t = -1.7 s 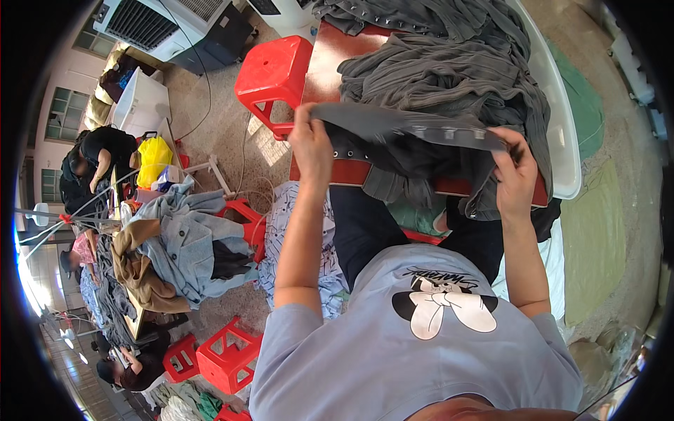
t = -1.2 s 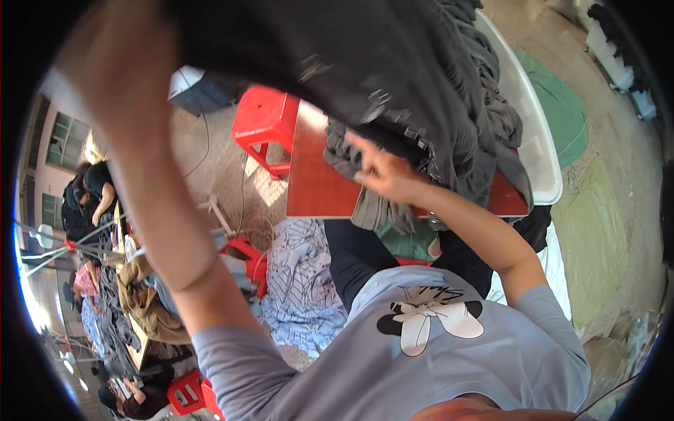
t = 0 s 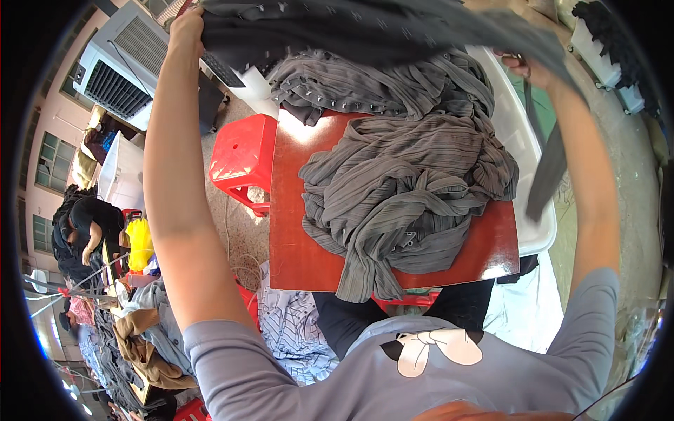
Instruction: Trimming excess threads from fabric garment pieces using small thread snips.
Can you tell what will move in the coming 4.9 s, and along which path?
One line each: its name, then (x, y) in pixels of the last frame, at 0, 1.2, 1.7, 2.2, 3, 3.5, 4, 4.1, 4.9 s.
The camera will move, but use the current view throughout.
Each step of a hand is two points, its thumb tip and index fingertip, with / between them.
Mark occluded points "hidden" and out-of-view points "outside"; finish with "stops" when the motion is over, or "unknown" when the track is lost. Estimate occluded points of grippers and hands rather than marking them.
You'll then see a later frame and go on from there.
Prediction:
grey ribbed garment with metal hooks: (369, 26) (383, 112) stops
grey ribbed garment with metal hooks: (400, 189) (409, 250) (421, 252) (435, 248) (403, 229) (409, 218) (411, 217) (418, 238) (437, 242)
small black thread snips: (513, 57) (471, 242) (477, 280) (464, 224) (615, 184) (573, 195) (597, 225) (594, 233) (510, 211)
left hand: (187, 15)/(193, 14) (348, 231)/(329, 215) (322, 229)/(324, 229) (284, 220)/(272, 213) (184, 168)/(194, 161) (342, 218)/(336, 196) (386, 285)/(392, 269) (351, 325)/(343, 309) (297, 219)/(297, 184)
right hand: (493, 45)/(494, 50) (460, 245)/(463, 242) (465, 277)/(466, 275) (459, 226)/(462, 213) (604, 172)/(602, 177) (561, 195)/(561, 188) (586, 216)/(585, 217) (586, 226)/(584, 225) (504, 209)/(508, 201)

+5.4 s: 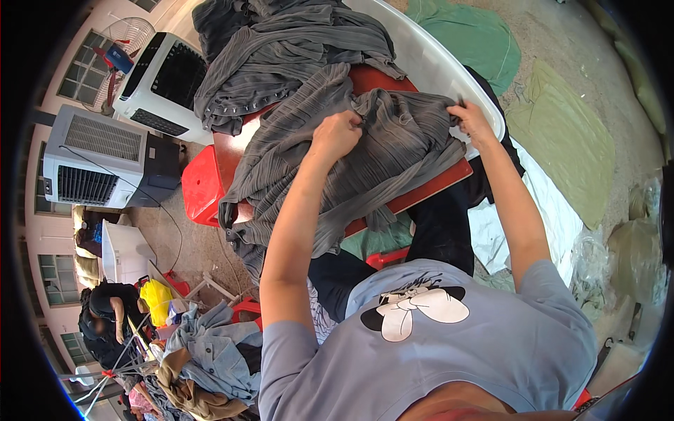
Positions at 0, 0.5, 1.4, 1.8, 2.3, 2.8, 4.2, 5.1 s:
grey ribbed garment with metal hooks: (353, 153) (376, 148) (319, 181) (326, 179) (333, 184) (310, 191) (318, 195) (316, 195)
small black thread snips: (459, 106) (556, 94) (431, 137) (525, 73) (448, 97) (327, 224) (325, 228) (330, 223)
left hand: (357, 130)/(353, 118) (370, 95)/(375, 90) (302, 242)/(295, 228) (311, 229)/(305, 211) (290, 216)/(306, 213) (296, 222)/(309, 234) (296, 224)/(312, 218) (309, 233)/(307, 222)
right hand: (448, 107)/(450, 109) (541, 106)/(529, 97) (430, 143)/(425, 132) (505, 80)/(499, 72) (441, 103)/(436, 90) (322, 237)/(316, 226) (323, 234)/(326, 224) (331, 226)/(334, 221)

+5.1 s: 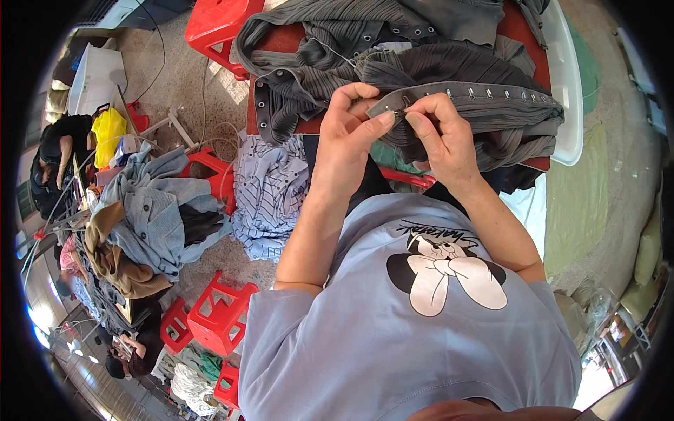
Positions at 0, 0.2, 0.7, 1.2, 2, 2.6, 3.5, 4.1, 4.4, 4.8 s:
small black thread snips: (408, 114) (405, 114) (408, 116) (409, 116) hidden hidden (451, 124) (434, 125) (424, 125) (430, 120)
left hand: (379, 110)/(380, 94) (381, 113)/(368, 89) (383, 115)/(364, 91) (387, 117)/(369, 94) (383, 116)/(370, 96) (392, 114)/(389, 108) (411, 131)/(414, 108) (408, 112)/(409, 116) (409, 110)/(410, 116) (405, 110)/(404, 115)
right hand: (408, 118)/(411, 114) (407, 120)/(412, 113) (407, 123)/(420, 115) (408, 124)/(420, 116) (431, 104)/(428, 104) (443, 102)/(439, 97) (429, 122)/(434, 122) (435, 116)/(436, 112) (430, 131)/(438, 124) (440, 117)/(438, 118)

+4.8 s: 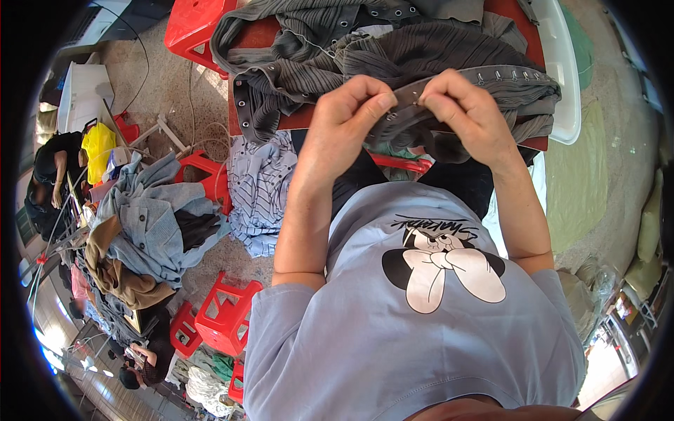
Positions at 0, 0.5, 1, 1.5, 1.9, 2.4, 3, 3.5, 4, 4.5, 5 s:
grey ribbed garment with metal hooks: (411, 61) (418, 55) (419, 56) (416, 55) (416, 50) (416, 52) (417, 55) (417, 56) (430, 54) (424, 58) (435, 55)
small black thread snips: (419, 103) (426, 96) (433, 88) (413, 87) (434, 88) (440, 92) (417, 93) (410, 95) (428, 95) (447, 96) (465, 97)
left hand: (390, 95)/(390, 100) (394, 104)/(412, 90) (390, 86)/(389, 78) (386, 72)/(388, 73) (386, 82)/(388, 73) (404, 95)/(405, 83) (399, 75)/(399, 75) (400, 74)/(402, 77) (408, 89)/(417, 76) (399, 84)/(396, 73) (422, 89)/(424, 60)
right hand: (429, 100)/(427, 101) (452, 76)/(440, 80) (431, 93)/(433, 87) (417, 92)/(428, 87) (413, 98)/(419, 72) (417, 90)/(422, 87) (419, 99)/(430, 88) (417, 99)/(423, 92) (462, 81)/(460, 72) (448, 90)/(452, 81) (449, 99)/(446, 82)

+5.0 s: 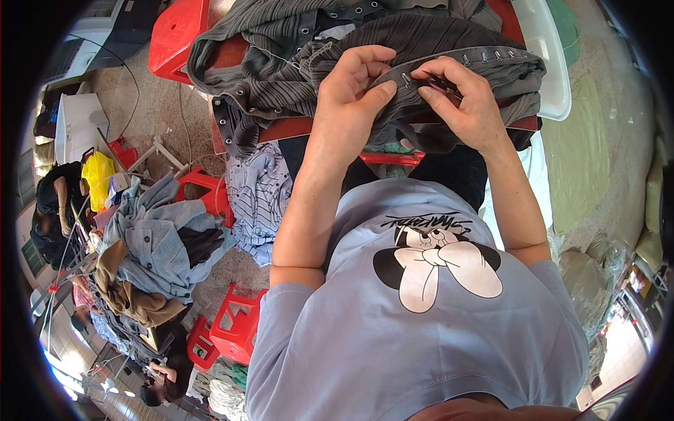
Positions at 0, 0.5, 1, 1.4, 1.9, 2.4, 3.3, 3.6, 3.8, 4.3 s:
grey ribbed garment with metal hooks: (402, 47) (397, 51) (394, 52) (394, 49) (393, 52) (388, 53) (400, 52) stops
small black thread snips: (440, 85) (441, 88) (436, 87) (432, 81) (395, 88) (404, 88) (420, 89) (427, 88) (412, 99) (441, 84)
left hand: (393, 84)/(391, 54) (374, 90)/(377, 55) (366, 90)/(371, 59) (391, 89)/(390, 86) (371, 72)/(382, 77) (370, 73)/(381, 79) (385, 78)/(384, 68) (381, 75)/(382, 65) (381, 74)/(381, 65) (376, 76)/(383, 69)
right hand: (424, 90)/(419, 73) (415, 100)/(418, 87) (413, 93)/(413, 87) (405, 86)/(406, 80) (397, 95)/(408, 83) (404, 86)/(403, 79) (416, 96)/(410, 81) (416, 99)/(416, 83) (409, 100)/(407, 84) (420, 87)/(418, 74)

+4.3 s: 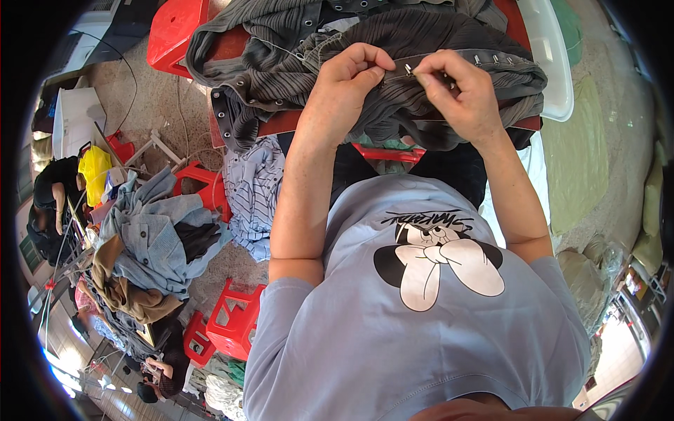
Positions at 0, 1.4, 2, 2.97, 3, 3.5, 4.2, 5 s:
grey ribbed garment with metal hooks: (403, 46) (395, 44) (398, 45) (418, 46) stops
small black thread snips: (445, 80) (423, 70) (417, 82) hidden hidden hidden (468, 82) (422, 78)
left hand: (380, 71)/(386, 63) (386, 68)/(393, 70) (388, 72)/(394, 76) (412, 77)/(411, 73) (411, 77)/(411, 73) (422, 82)/(419, 74) (417, 77)/(412, 71) (401, 57)/(401, 61)
right hand: (424, 83)/(422, 70) (410, 75)/(418, 59) (407, 91)/(416, 82) (462, 59)/(450, 56) (461, 60)/(450, 58) (449, 72)/(448, 65) (444, 80)/(448, 71) (419, 82)/(431, 77)

